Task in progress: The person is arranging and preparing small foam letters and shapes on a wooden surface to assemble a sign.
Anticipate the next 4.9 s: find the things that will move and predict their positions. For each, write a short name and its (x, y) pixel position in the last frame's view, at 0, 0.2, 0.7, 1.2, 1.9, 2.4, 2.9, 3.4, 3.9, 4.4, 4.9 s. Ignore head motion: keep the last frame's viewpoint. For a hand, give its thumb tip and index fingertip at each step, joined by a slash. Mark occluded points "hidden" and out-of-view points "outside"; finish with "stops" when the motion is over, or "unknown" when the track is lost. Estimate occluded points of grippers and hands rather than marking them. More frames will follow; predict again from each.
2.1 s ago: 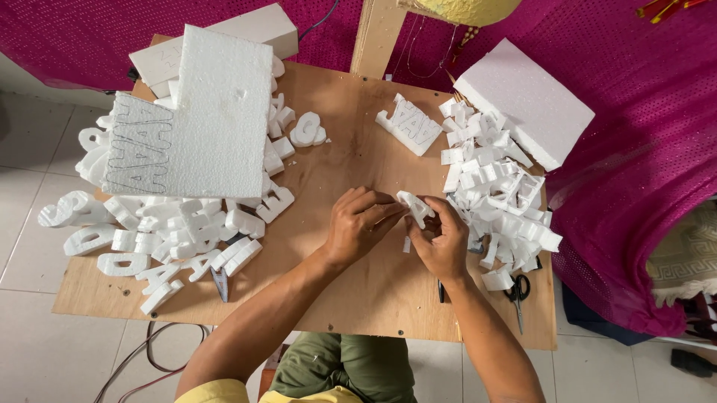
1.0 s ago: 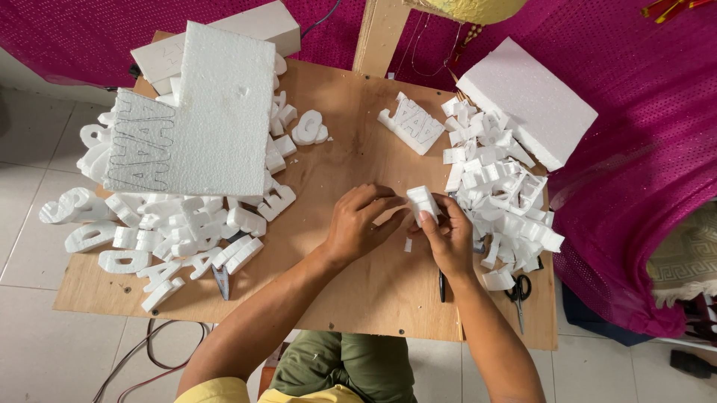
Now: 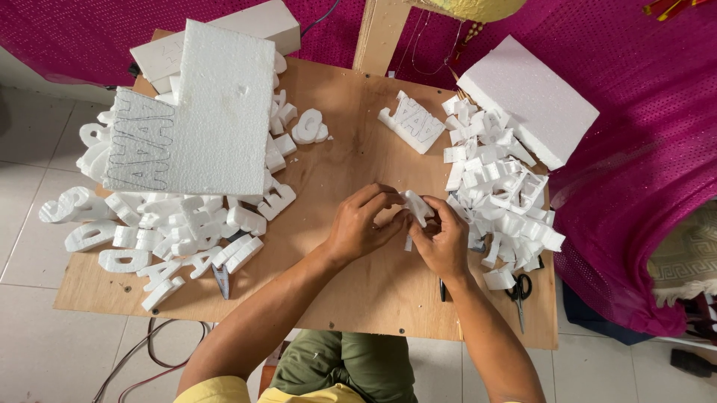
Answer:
white foam letter A: (418, 207) (418, 206) (414, 209) (424, 201) (413, 206) (424, 199) (432, 200) (428, 198) (408, 204) (392, 213) (388, 204)
left hand: (402, 208)/(402, 206) (403, 205)/(403, 204) (400, 205)/(400, 207) (398, 204)/(397, 202) (400, 204)/(399, 204) (393, 202)/(392, 199) (393, 212)/(396, 194) (395, 215)/(382, 220) (382, 204)/(360, 218) (348, 186)/(340, 196) (343, 172)/(344, 160)
right hand: (408, 216)/(420, 201) (409, 217)/(421, 200) (404, 217)/(413, 202) (417, 211)/(432, 197) (400, 216)/(419, 197) (412, 209)/(433, 193) (414, 211)/(442, 194) (424, 209)/(437, 194) (410, 209)/(421, 192) (418, 218)/(416, 200) (397, 219)/(397, 209)

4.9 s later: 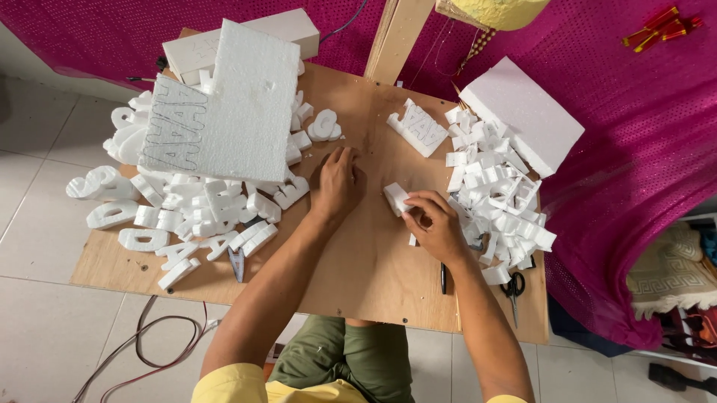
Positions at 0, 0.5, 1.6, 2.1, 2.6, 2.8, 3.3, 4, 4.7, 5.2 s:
white foam letter A: (398, 199) (394, 149) (380, 129) (378, 130) (377, 132) (377, 132) (376, 133) (376, 134) stops
left hand: (355, 170)/(357, 158) (353, 162)/(359, 148) (354, 146)/(367, 133) (358, 149)/(373, 136) (354, 152)/(370, 135) stops
right hand: (405, 215)/(405, 204) (410, 158)/(402, 150) (389, 134)/(389, 115) (387, 133)/(387, 114) (387, 135)/(387, 118) (386, 135)/(388, 119) (386, 135)/(387, 121) (385, 137)/(387, 122) stops

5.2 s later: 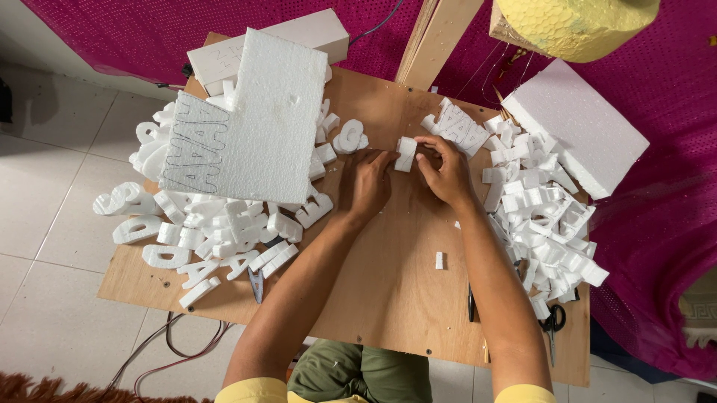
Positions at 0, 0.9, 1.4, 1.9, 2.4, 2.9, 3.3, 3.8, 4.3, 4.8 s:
white foam letter A: (406, 154) (406, 157) (405, 160) (405, 162) (404, 163) (404, 164) (403, 167) stops
left hand: (381, 165)/(397, 155) (386, 165)/(397, 161) (387, 167)/(396, 166) (385, 166)/(394, 167) (386, 169)/(393, 173) (388, 171)/(392, 171) (388, 170)/(393, 172) (386, 173)/(391, 175) stops
right hand: (419, 156)/(416, 141) (424, 162)/(415, 145) (423, 163)/(414, 146) (426, 165)/(414, 149) (427, 164)/(415, 150) (427, 165)/(415, 151) (425, 165)/(414, 153) (427, 166)/(414, 154) stops

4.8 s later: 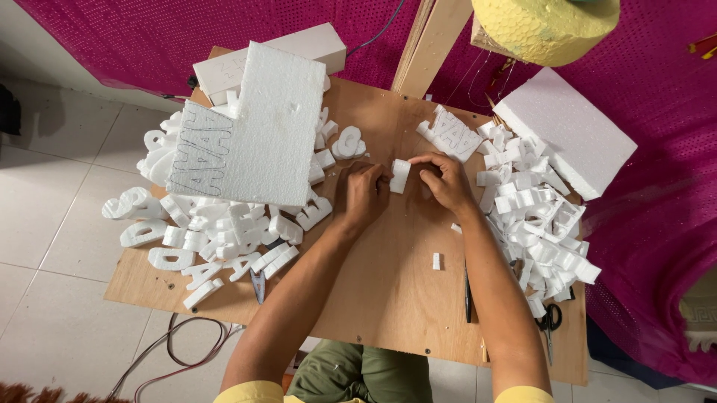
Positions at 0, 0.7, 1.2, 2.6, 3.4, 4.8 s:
white foam letter A: (399, 176) (400, 179) (399, 181) (425, 206) (434, 220) (337, 154)
left hand: (382, 178)/(386, 184) (381, 179)/(387, 184) (382, 184)/(388, 186) (408, 222)/(412, 217) (419, 230)/(420, 221) (378, 191)/(391, 182)
right hand: (424, 174)/(410, 163) (424, 175)/(411, 164) (425, 177)/(411, 166) (435, 213)/(438, 202) (446, 234)/(454, 212) (328, 170)/(343, 151)

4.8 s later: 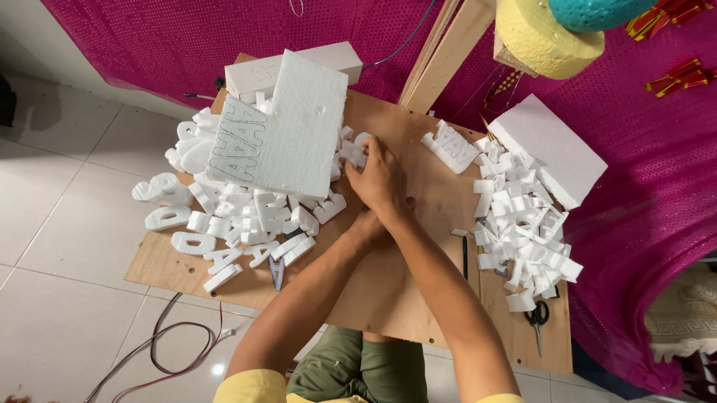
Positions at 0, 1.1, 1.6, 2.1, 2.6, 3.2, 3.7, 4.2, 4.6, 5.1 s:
small foam block with traced letters: (453, 148) (437, 151) (427, 155) (425, 156) (424, 159) stops
left hand: (384, 193)/(397, 184) (388, 165)/(395, 157) (403, 157)/(404, 148) (393, 175)/(402, 151) (391, 177)/(401, 154) (404, 168)/(409, 163) (398, 172)/(409, 164) (392, 176)/(406, 166) stops
right hand: (348, 165)/(363, 148) (436, 168)/(443, 152) (431, 168)/(434, 154) (427, 172)/(428, 154) (426, 177)/(427, 157) stops

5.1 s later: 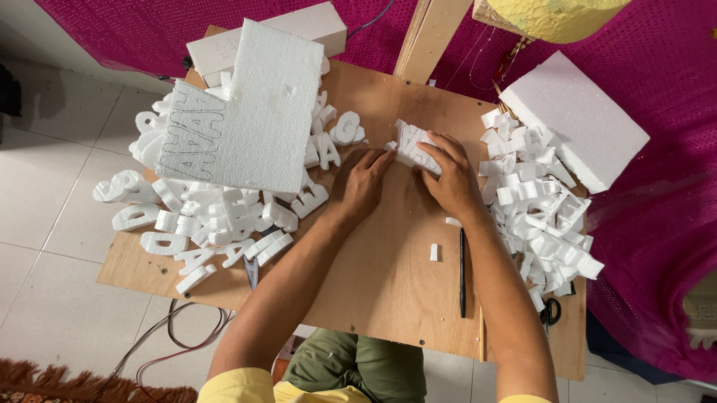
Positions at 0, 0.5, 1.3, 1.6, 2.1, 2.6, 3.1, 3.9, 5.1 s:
small foam block with traced letters: (418, 148) (418, 149) (417, 150) (417, 151) (418, 153) (418, 154) (417, 156) (417, 159) (417, 162)
left hand: (379, 167)/(398, 151) (377, 171)/(398, 151) (378, 173)/(396, 159) (379, 174)/(396, 160) (380, 174)/(396, 160) (380, 174)/(396, 162) (380, 175)/(395, 165) (380, 175)/(395, 168) (382, 177)/(395, 172)
right hand: (422, 168)/(418, 144) (424, 171)/(419, 146) (426, 174)/(419, 149) (425, 173)/(419, 150) (425, 176)/(420, 150) (427, 178)/(420, 152) (425, 179)/(419, 154) (426, 181)/(419, 157) (427, 185)/(419, 160)

